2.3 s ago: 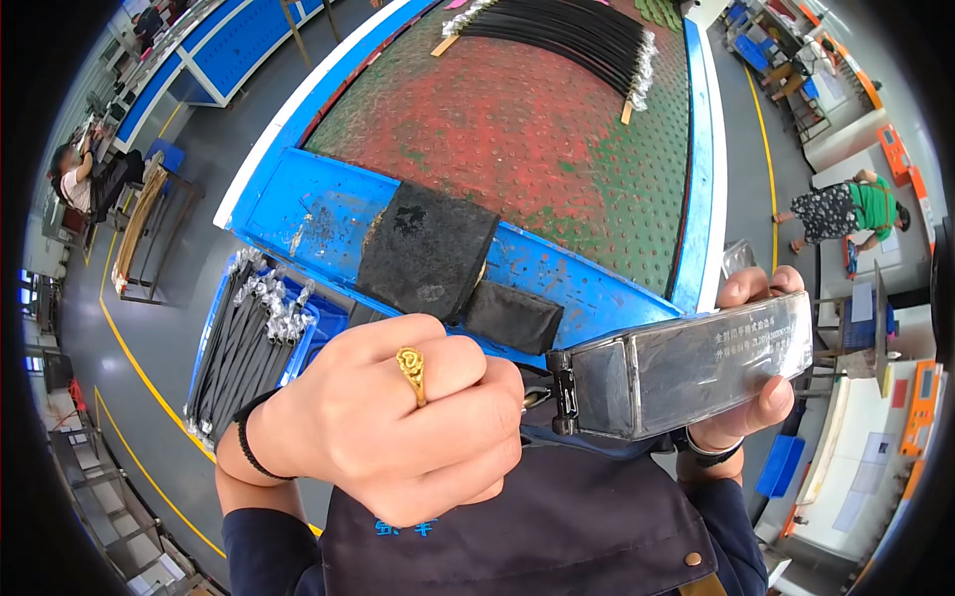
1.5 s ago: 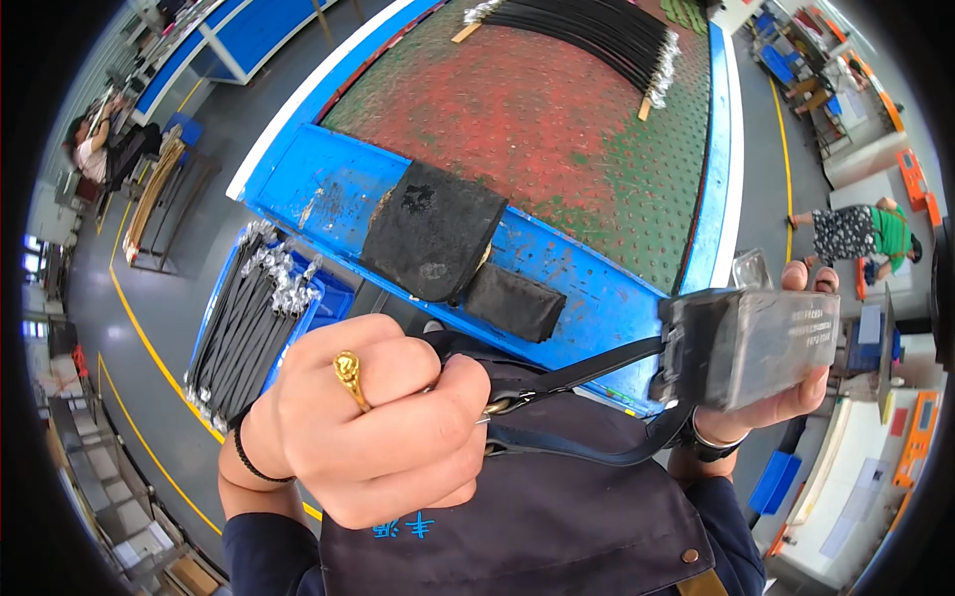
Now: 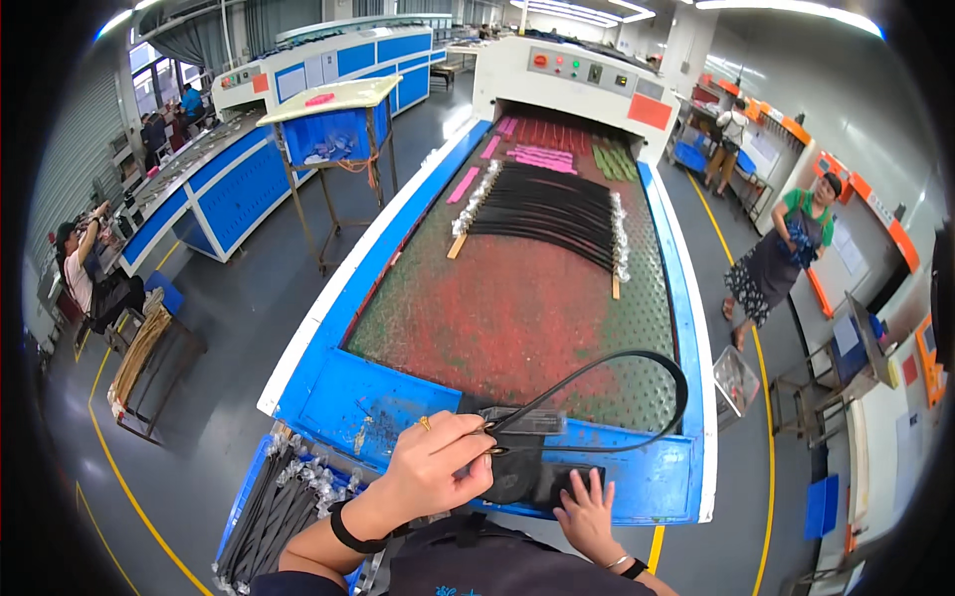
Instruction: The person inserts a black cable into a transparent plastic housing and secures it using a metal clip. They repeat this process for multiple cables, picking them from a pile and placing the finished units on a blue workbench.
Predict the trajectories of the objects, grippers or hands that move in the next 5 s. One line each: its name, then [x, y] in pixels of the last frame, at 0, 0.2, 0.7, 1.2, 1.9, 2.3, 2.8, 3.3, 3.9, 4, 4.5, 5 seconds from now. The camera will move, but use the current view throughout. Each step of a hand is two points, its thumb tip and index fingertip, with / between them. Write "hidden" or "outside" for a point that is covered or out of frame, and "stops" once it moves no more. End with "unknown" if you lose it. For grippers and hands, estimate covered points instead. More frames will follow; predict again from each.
black leather strap with metal clasps: [680, 384] [699, 387] [724, 402] [749, 432] [738, 445] [713, 449] [665, 478] [672, 583] [670, 568] [670, 565] [674, 554] [640, 590]
left hand: [478, 455]/[489, 441] [501, 468]/[511, 454] [545, 480]/[559, 459] [556, 507]/[584, 493] [565, 518]/[580, 500] [545, 512]/[569, 498] [483, 497]/[499, 490] [503, 554]/[532, 543] [494, 563]/[523, 560] [499, 566]/[523, 562] [526, 567]/[538, 561] [527, 565]/[544, 557]
right hand: [556, 512]/[565, 495] [564, 509]/[571, 491] [650, 537]/[654, 508] [595, 551]/[617, 499] [598, 555]/[622, 499] [696, 562]/[678, 502] [579, 514]/[583, 498] [631, 585]/[614, 537] [732, 468]/[706, 436] [652, 467]/[637, 446] [679, 518]/[639, 495] [639, 590]/[609, 546]

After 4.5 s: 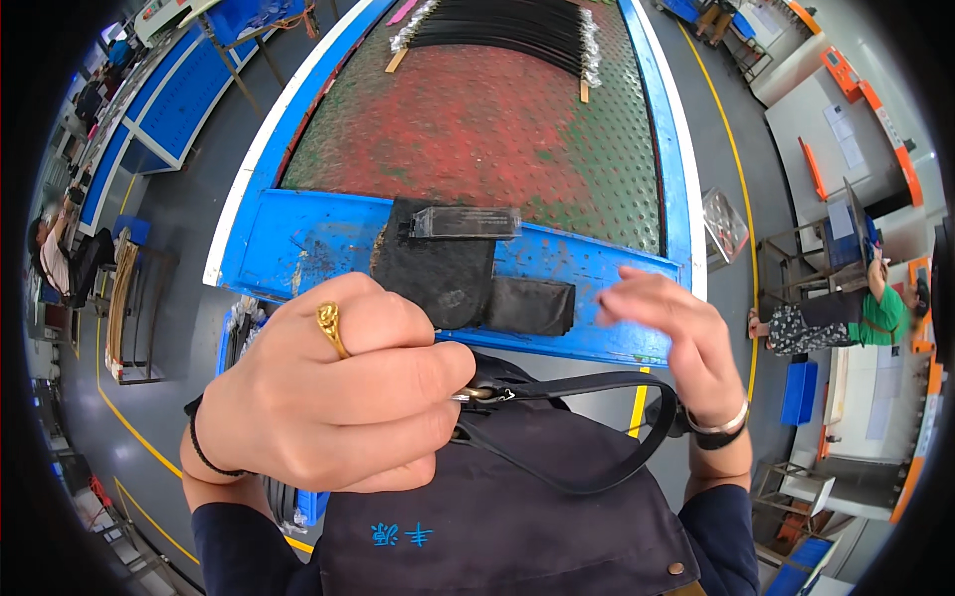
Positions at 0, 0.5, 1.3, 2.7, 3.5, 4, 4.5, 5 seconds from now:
black leather strap with metal clasps: [664, 420] [603, 484] [612, 475] [608, 509] [716, 190] [430, 11] [300, 72] [289, 79]
clear plastic edge-paint applicator box: [466, 223] [466, 223] [466, 223] [466, 223] [466, 223] [466, 223] [466, 223] [505, 230]
left hand: [414, 419]/[425, 409] [415, 416]/[435, 402] [422, 413]/[435, 396] [403, 445]/[420, 431] [358, 321]/[373, 301] [265, 298]/[282, 279] [230, 345]/[234, 334] [224, 344]/[224, 336]
right hand: [671, 352]/[606, 307] [605, 477]/[555, 390] [600, 470]/[560, 374] [627, 532]/[605, 443] [545, 328]/[545, 298] [528, 345]/[522, 315] [510, 256]/[511, 214] [536, 254]/[547, 213]

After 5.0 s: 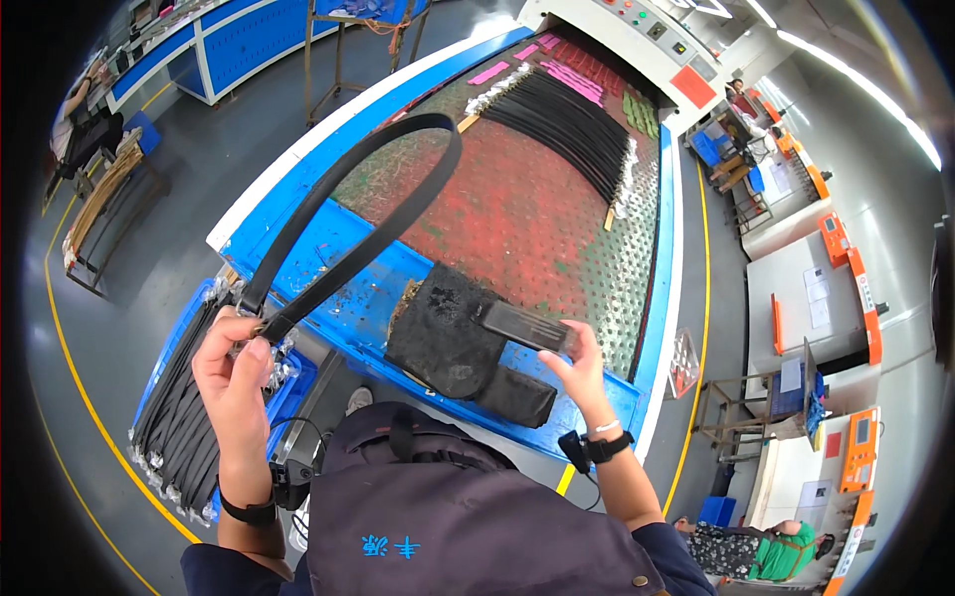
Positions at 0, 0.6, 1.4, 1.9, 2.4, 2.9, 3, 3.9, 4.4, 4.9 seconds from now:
black leather strap with metal clasps: [445, 125] [657, 326] [640, 336] [644, 322] [661, 332] [669, 334] [669, 333] [499, 168] [421, 191] [597, 218]
clear plastic edge-paint applicator box: [527, 328] [672, 428] [634, 435] [650, 435] [646, 434] [667, 438] [673, 442] [623, 361] [491, 313] [489, 313]
left hand: [262, 339]/[263, 331] [476, 421]/[502, 402] [485, 433]/[513, 417] [488, 429]/[516, 413] [484, 439]/[523, 429] [475, 444]/[515, 431] [472, 444]/[512, 431] [312, 314]/[314, 311] [310, 306]/[301, 301] [418, 316]/[413, 304]
right hand: [544, 356]/[562, 324] [729, 462]/[743, 377] [695, 473]/[719, 381] [705, 470]/[725, 382] [703, 460]/[714, 369] [723, 460]/[728, 383] [732, 466]/[738, 388] [658, 390]/[672, 347] [503, 337]/[535, 316] [504, 410]/[510, 400]

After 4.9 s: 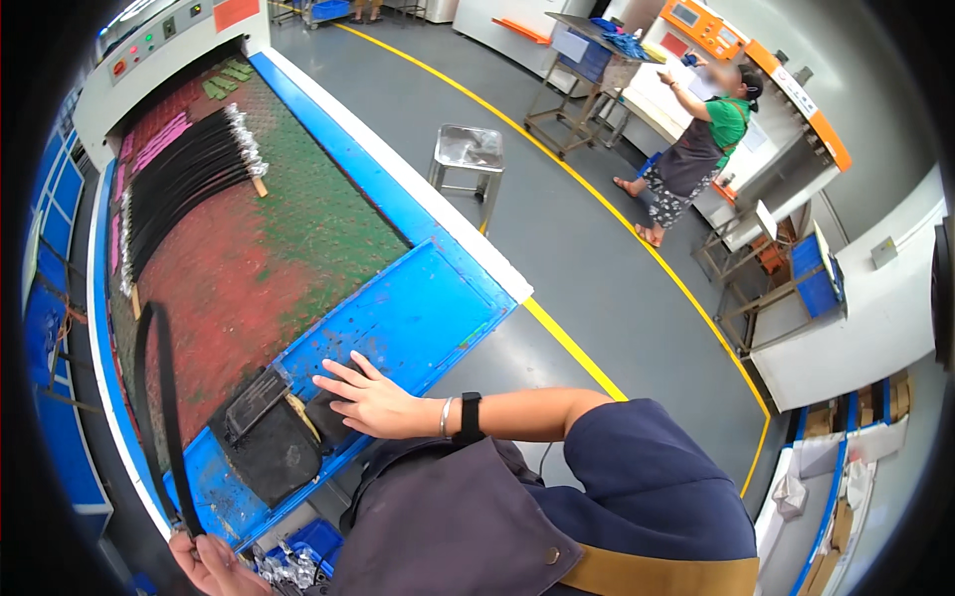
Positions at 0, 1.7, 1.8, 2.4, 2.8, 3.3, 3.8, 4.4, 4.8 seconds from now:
black leather strap with metal clasps: [155, 310] [130, 349] [132, 350] [197, 431] [192, 449] [150, 420] [187, 397] [181, 416] [176, 408]
left hand: [197, 535]/[190, 533] [243, 533]/[226, 535] [237, 534]/[222, 535] [242, 560]/[230, 562] [255, 576]/[240, 575] [257, 587]/[238, 583] [279, 583]/[262, 578] stops
right hand: [354, 425]/[348, 413] [342, 442]/[312, 423] [339, 421]/[316, 404] [341, 527]/[295, 512] [339, 549]/[285, 526] [374, 411]/[356, 398] [345, 554]/[292, 510] [340, 568]/[284, 521] [412, 527]/[323, 486]

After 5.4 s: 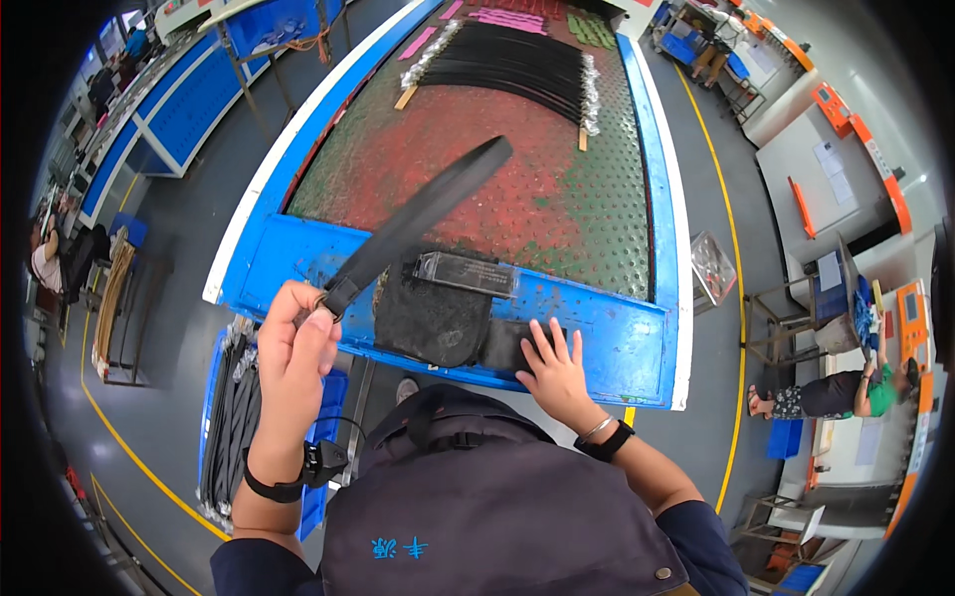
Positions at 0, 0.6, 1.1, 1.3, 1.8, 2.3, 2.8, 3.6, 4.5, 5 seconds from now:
black leather strap with metal clasps: [495, 150] [617, 219] [686, 278] [688, 281] [646, 297] [491, 277] [502, 326] [576, 491] [567, 496] [565, 483]
clear plastic edge-paint applicator box: [467, 274] [467, 274] [467, 274] [467, 274] [467, 274] [467, 274] [481, 274] [580, 406] [545, 419] [587, 408]
left hand: [322, 312]/[326, 321] [412, 315]/[418, 332] [415, 322]/[449, 322] [435, 389]/[441, 350] [445, 371]/[436, 356] [311, 367]/[314, 356] [302, 384]/[302, 376] [414, 443]/[421, 435] [415, 446]/[414, 436] [439, 471]/[415, 446]
right hand: [520, 376]/[527, 343] [544, 362]/[532, 326] [563, 333]/[557, 324] [567, 337]/[558, 323] [534, 353]/[516, 334] [512, 311]/[520, 263] [506, 296]/[520, 263] [701, 424]/[702, 290] [688, 446]/[707, 306] [721, 410]/[714, 279]

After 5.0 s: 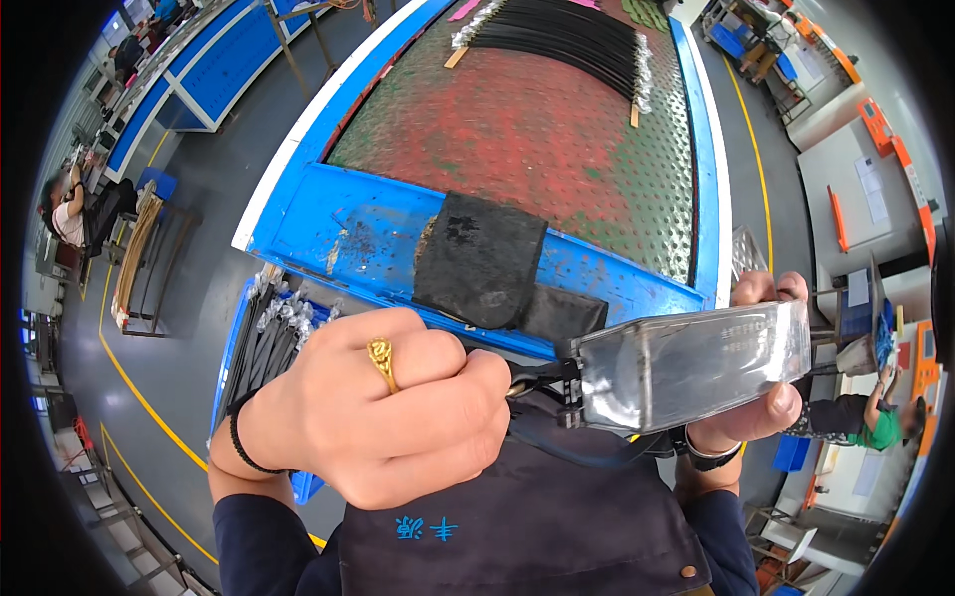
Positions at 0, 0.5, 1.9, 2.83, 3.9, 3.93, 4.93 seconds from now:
black leather strap with metal clasps: [634, 454] [640, 461] [613, 142] [707, 257] [657, 363] [658, 365] [668, 386]
clear plastic edge-paint applicator box: [689, 367] [704, 361] [509, 237] stops
left hand: [496, 434]/[472, 404] [483, 430]/[462, 412] [358, 334]/[354, 307] [495, 368]/[512, 374] [403, 350]/[440, 341] [404, 351]/[441, 342] [437, 377]/[477, 379]
right hand: [783, 393]/[778, 262] [796, 374]/[778, 263] [572, 287]/[582, 262] [552, 449]/[544, 376] [585, 334]/[585, 313] [586, 334]/[587, 315] [710, 326]/[668, 280]

